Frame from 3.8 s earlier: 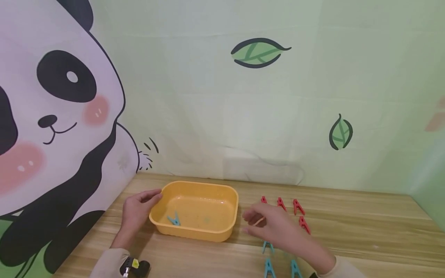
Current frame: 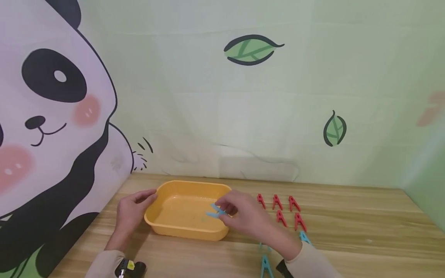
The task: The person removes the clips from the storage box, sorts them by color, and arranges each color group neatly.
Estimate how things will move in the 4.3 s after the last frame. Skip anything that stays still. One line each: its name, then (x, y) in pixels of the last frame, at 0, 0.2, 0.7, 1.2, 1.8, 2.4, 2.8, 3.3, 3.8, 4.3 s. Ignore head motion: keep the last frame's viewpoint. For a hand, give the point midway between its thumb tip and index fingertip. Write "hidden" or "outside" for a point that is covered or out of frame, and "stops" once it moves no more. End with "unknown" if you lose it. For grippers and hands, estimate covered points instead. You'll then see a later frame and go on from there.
blue plastic clip: (218, 212) (230, 218) (274, 233) (298, 253) (312, 270) (314, 271) (311, 273) (315, 269) stops
right hand: (216, 207) (226, 212) (264, 227) (288, 245) (301, 261) (304, 256) (302, 257) (301, 250) stops

